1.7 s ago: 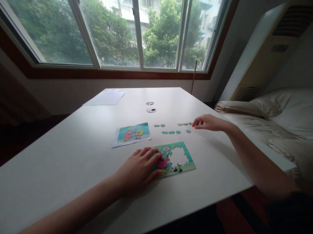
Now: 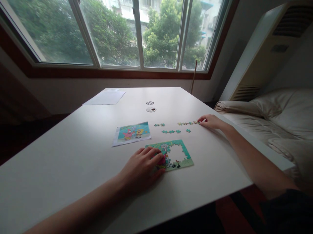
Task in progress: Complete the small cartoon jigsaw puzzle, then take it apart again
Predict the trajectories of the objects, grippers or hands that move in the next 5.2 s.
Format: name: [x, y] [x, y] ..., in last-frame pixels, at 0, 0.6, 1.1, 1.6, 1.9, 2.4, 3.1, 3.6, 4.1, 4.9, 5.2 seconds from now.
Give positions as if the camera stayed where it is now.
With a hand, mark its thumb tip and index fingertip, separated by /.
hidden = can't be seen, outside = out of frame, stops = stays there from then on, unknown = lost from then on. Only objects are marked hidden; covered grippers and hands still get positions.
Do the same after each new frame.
yellow and teal jigsaw piece: [191, 123] [191, 123] [191, 123] [190, 123] [190, 124] [182, 128] [168, 154] [171, 154] stops
right hand: [200, 124]/[198, 123] [201, 124]/[198, 123] [200, 122]/[196, 120] [193, 124]/[190, 123] [191, 125]/[191, 124] [183, 129]/[183, 128] [169, 152]/[168, 152] [171, 147]/[170, 149] [196, 122]/[196, 123] [202, 126]/[201, 123] [201, 127]/[202, 126]

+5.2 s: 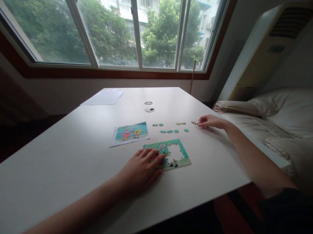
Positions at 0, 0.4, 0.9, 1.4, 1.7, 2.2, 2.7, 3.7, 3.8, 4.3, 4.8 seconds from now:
teal patterned jigsaw piece: [197, 124] [184, 132] [177, 137] [174, 150] [178, 155] [178, 155] [171, 152] [168, 151] [168, 151] [168, 151] hidden
right hand: [198, 126]/[200, 126] [188, 133]/[184, 130] [182, 139]/[178, 137] [179, 149]/[174, 147] [179, 150]/[178, 148] [181, 159]/[178, 155] [172, 150]/[170, 148] [171, 150]/[168, 144] [174, 141]/[172, 138] [196, 124]/[194, 124] [197, 124]/[194, 123]

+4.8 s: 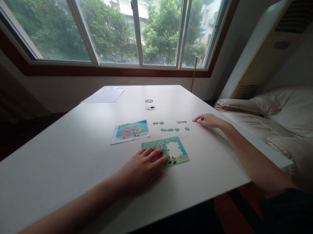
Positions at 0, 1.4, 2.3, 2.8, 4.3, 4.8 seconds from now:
yellow and brown jigsaw piece: [194, 120] [173, 146] [173, 151] [170, 156] stops
teal jigsaw piece: [187, 129] [187, 129] [187, 129] [187, 129] [187, 129] [184, 134]
left hand: [161, 171]/[170, 160] [162, 171]/[168, 156] [161, 171]/[168, 156] [162, 172]/[168, 156] [162, 170]/[168, 156] [166, 179]/[172, 162]
right hand: [199, 122]/[196, 121] [176, 146]/[173, 144] [175, 154]/[175, 149] [172, 156]/[171, 155] [189, 130]/[189, 128] [187, 135]/[185, 133]

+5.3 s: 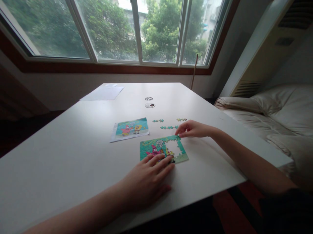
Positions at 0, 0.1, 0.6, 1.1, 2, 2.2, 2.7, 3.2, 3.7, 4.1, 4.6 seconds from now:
teal jigsaw piece: [178, 136] [176, 138] [168, 143] stops
yellow patterned jigsaw piece: [184, 120] [184, 120] [184, 120] [184, 120] [184, 120] [185, 121] [186, 124] [186, 125] [186, 126] [180, 124] [172, 146]
left hand: [168, 187]/[176, 168] [169, 188]/[176, 168] [160, 160]/[164, 149] [161, 160]/[165, 149] [160, 160]/[164, 150] [160, 161]/[164, 150] [160, 161]/[164, 150] [160, 162]/[164, 150] [160, 161]/[164, 150] [160, 162]/[164, 150] [162, 169]/[170, 158]
right hand: [180, 137]/[176, 137] [178, 138]/[174, 138] [170, 145]/[168, 142] [169, 143]/[167, 144] [191, 120]/[188, 120] [189, 122]/[186, 120] [187, 125]/[188, 124] [187, 126]/[186, 125] [187, 128]/[187, 126] [181, 127]/[179, 125] [171, 143]/[170, 141]

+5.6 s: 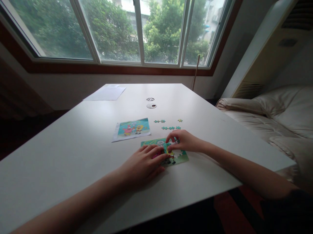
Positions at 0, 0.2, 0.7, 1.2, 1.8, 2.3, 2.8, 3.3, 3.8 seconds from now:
yellow and green jigsaw piece: [180, 120] [180, 120] [180, 121] [180, 123] [184, 132] [174, 141] [171, 146] stops
left hand: [163, 169]/[171, 157] [163, 169]/[171, 157] [167, 183]/[176, 167] [167, 185]/[174, 166] [166, 184]/[172, 166] [167, 184]/[172, 166] stops
right hand: [168, 150]/[167, 144] [173, 135]/[171, 134] [183, 126]/[179, 122] [182, 126]/[180, 124] [184, 134]/[184, 131] [176, 141]/[174, 138] [172, 146]/[171, 145] [172, 146]/[171, 146] [174, 146]/[172, 149]

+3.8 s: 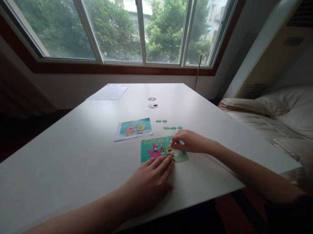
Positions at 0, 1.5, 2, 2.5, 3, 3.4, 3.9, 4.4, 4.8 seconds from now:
teal jigsaw piece: [180, 128] [180, 128] [181, 131] [179, 129] [178, 130] [177, 132] [176, 139] stops
right hand: [176, 146]/[174, 149] [185, 129]/[181, 126] [182, 133]/[182, 130] [181, 129]/[181, 129] [180, 130]/[180, 131] [179, 131]/[179, 132] [176, 140]/[176, 139] stops

